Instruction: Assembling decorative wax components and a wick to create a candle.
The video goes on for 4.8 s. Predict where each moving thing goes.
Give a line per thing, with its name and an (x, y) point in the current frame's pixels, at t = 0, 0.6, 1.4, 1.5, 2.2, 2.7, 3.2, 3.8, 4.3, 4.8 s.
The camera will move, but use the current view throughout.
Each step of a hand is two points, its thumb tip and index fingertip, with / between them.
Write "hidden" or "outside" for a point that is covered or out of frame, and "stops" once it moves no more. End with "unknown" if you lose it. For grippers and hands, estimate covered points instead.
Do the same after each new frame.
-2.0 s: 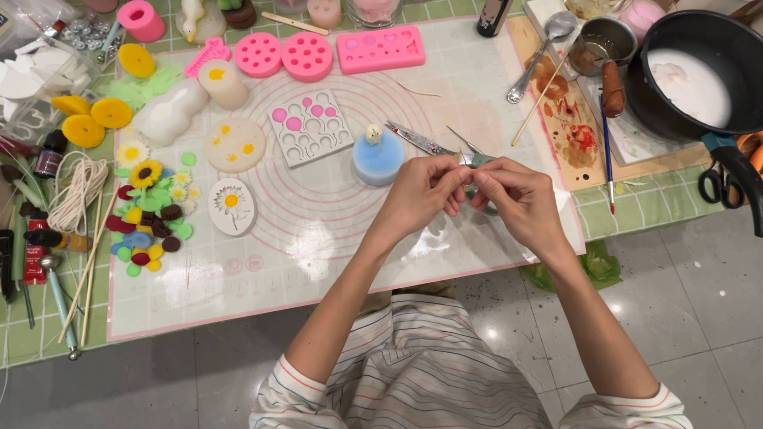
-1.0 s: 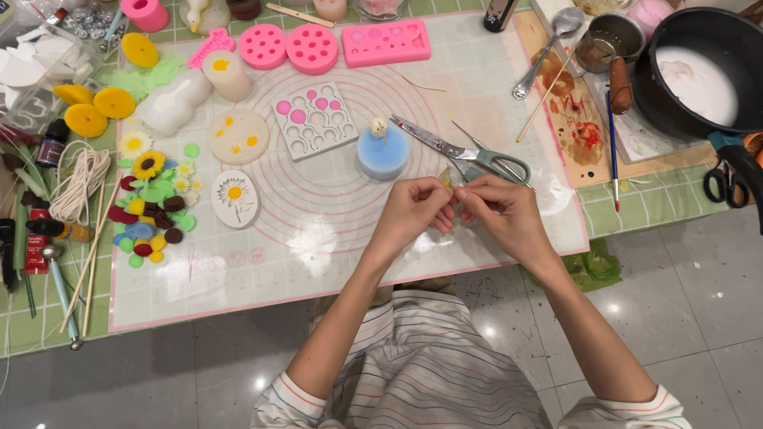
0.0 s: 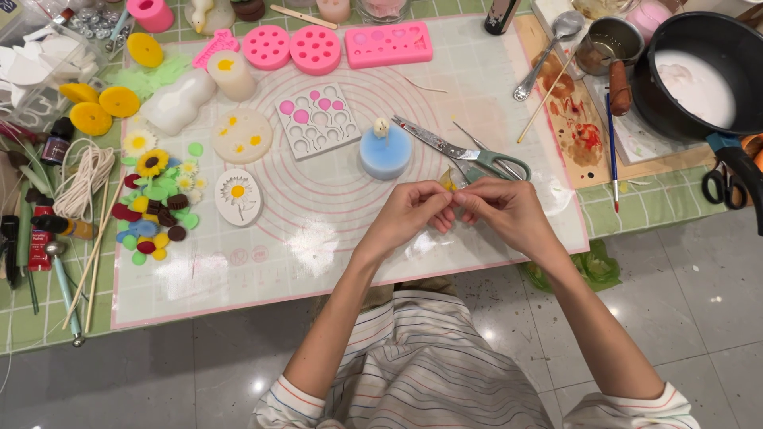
yellow wax piece: (449, 184) (450, 181) (450, 180) (450, 179) (451, 181) (448, 181) (458, 172) (481, 162) (488, 148) (494, 155)
small clear plastic mold: hidden hidden hidden hidden hidden (449, 176) (459, 168) (482, 157) (490, 144) (495, 151)
left hand: (447, 196)/(455, 205) (449, 195)/(455, 204) (449, 194)/(451, 205) (450, 194)/(451, 206) (449, 194)/(450, 205) (436, 190)/(434, 205) (443, 189)/(444, 197) (467, 177)/(466, 186) (474, 169)/(474, 182) (484, 169)/(475, 185)
right hand: (462, 198)/(454, 197) (463, 195)/(455, 201) (462, 198)/(454, 194) (462, 198)/(454, 196) (459, 195)/(451, 198) (445, 205)/(445, 193) (450, 201)/(451, 186) (474, 184)/(476, 175) (491, 171)/(492, 162) (492, 177)/(495, 171)

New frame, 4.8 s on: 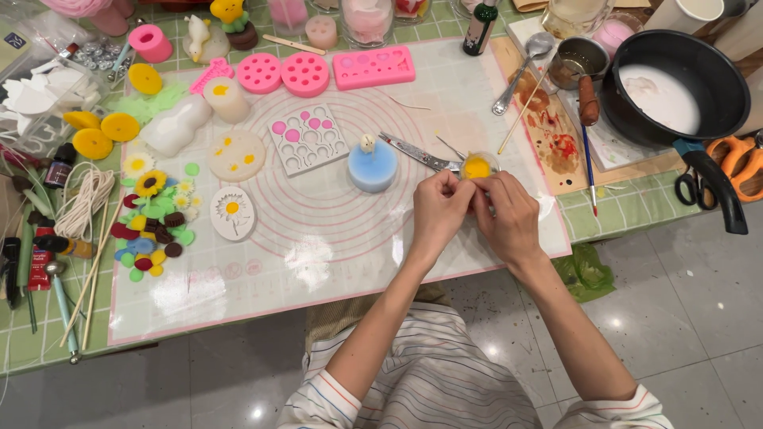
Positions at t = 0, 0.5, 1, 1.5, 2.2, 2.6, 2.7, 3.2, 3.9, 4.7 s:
yellow wax piece: (477, 168) (478, 170) (481, 160) (489, 154) (483, 160) (479, 162) (478, 163) (483, 144) (571, 137) (550, 133)
small clear plastic mold: (478, 164) (479, 167) (482, 156) (487, 150) (480, 155) (478, 157) (476, 158) (478, 153) (569, 196) hidden
left hand: (469, 182)/(462, 197) (468, 184)/(464, 199) (464, 185)/(471, 174) (476, 177)/(473, 172) (469, 173)/(464, 172) (462, 169)/(460, 166) (461, 168)/(459, 165) (465, 151)/(465, 149) (551, 135)/(561, 116) (366, 153)/(362, 138)
right hand: (477, 189)/(478, 182) (480, 184)/(484, 180) (481, 183)/(483, 176) (486, 174)/(505, 134) (481, 173)/(478, 141) (476, 172)/(471, 144) (474, 173)/(470, 144) (487, 165)/(485, 142) (574, 198)/(578, 171) (383, 199)/(387, 142)

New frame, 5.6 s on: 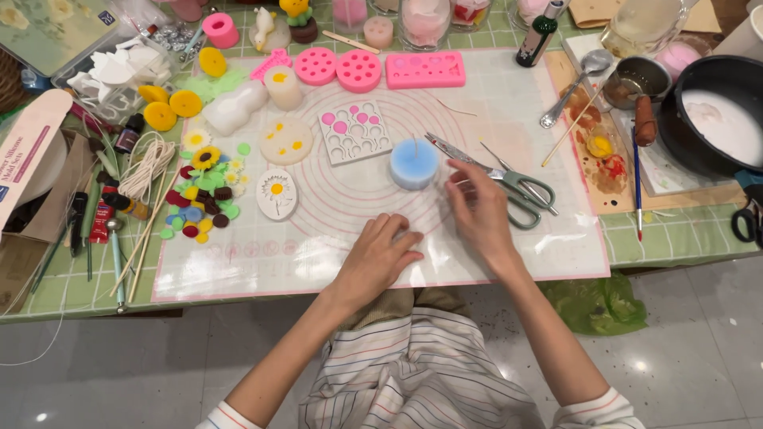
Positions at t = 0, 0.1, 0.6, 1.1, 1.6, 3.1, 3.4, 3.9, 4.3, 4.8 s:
small white wax duck: (400, 145) (399, 145) (395, 148) (416, 144) (413, 145) (424, 142) stops
round blue candle: (414, 164) (414, 164) (416, 160) (424, 149) stops
left hand: (418, 258)/(418, 234) (410, 240)/(412, 222) (397, 152)/(392, 137) (422, 151)/(407, 121) (418, 153)/(403, 117) (424, 126)/(425, 119) (420, 113)/(420, 105) (413, 117)/(419, 111) (412, 122)/(415, 118) (416, 123)/(419, 118)
right hand: (445, 183)/(450, 160) (434, 186)/(445, 158) (410, 187)/(442, 148) (424, 178)/(437, 132) (425, 176)/(435, 134) (419, 160)/(429, 136) (420, 157)/(429, 141) (421, 157)/(432, 142) (442, 125)/(441, 119) (429, 126)/(429, 123)

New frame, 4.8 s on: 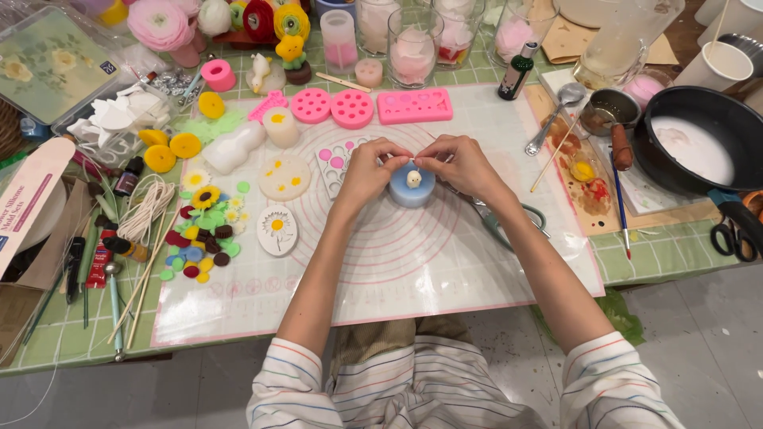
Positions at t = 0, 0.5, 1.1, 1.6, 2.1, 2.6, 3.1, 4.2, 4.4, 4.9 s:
left hand: (405, 161)/(407, 156) (404, 174)/(404, 168) (408, 165)/(406, 162) (406, 162)/(404, 158) (406, 163)/(406, 162) (407, 164)/(409, 158) (410, 164)/(408, 155) (401, 166)/(395, 164) (401, 168)/(394, 165) (394, 178)/(387, 173)
right hand: (418, 163)/(418, 159) (416, 165)/(413, 161) (415, 164)/(414, 160) (415, 164)/(415, 161) (415, 163)/(412, 155) (417, 162)/(414, 161) (418, 161)/(411, 161) (410, 193)/(416, 175) (417, 184)/(422, 171) (414, 174)/(417, 160)

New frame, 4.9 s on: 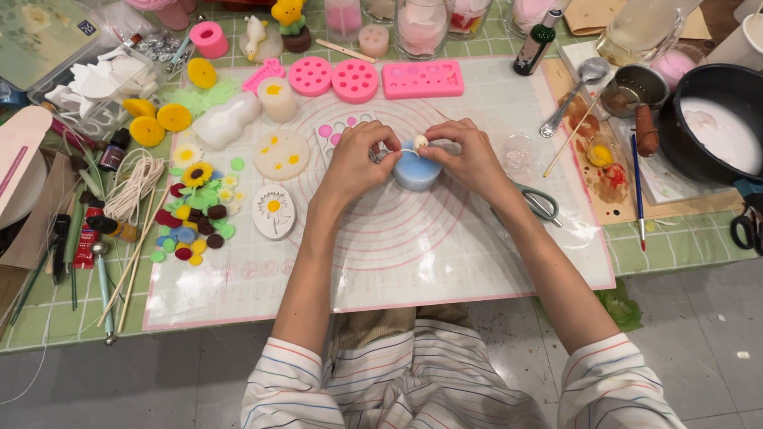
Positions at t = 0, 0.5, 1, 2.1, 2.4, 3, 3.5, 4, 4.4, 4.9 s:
left hand: (400, 158)/(393, 153) (398, 163)/(394, 157) (399, 163)/(395, 158) (405, 149)/(410, 133) (406, 159)/(404, 153) (408, 162)/(409, 156) (407, 158)/(404, 157) (405, 162)/(405, 164) (402, 157)/(405, 153) (410, 157)/(406, 157)
right hand: (422, 154)/(426, 139) (423, 155)/(424, 142) (422, 166)/(425, 154) (421, 161)/(421, 153) stops

